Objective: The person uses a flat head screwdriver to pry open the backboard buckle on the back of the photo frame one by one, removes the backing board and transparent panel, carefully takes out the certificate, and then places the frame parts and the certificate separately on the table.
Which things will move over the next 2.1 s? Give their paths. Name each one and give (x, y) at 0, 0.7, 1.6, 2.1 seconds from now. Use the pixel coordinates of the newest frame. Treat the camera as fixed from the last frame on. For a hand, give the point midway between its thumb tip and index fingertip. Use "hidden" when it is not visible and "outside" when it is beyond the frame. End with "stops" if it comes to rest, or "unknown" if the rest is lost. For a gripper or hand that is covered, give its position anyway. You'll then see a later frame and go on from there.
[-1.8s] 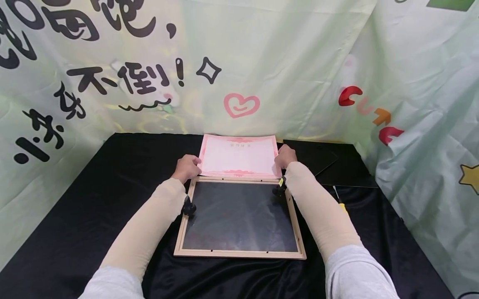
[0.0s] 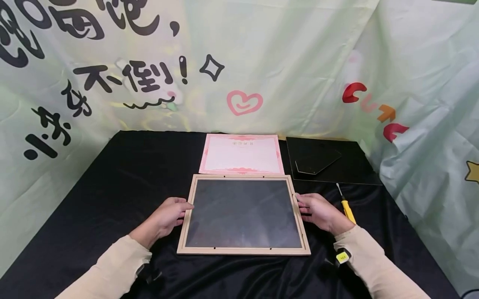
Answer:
left hand: (194, 206) (196, 197) (199, 192) unknown
right hand: (297, 199) (295, 196) (302, 187) unknown

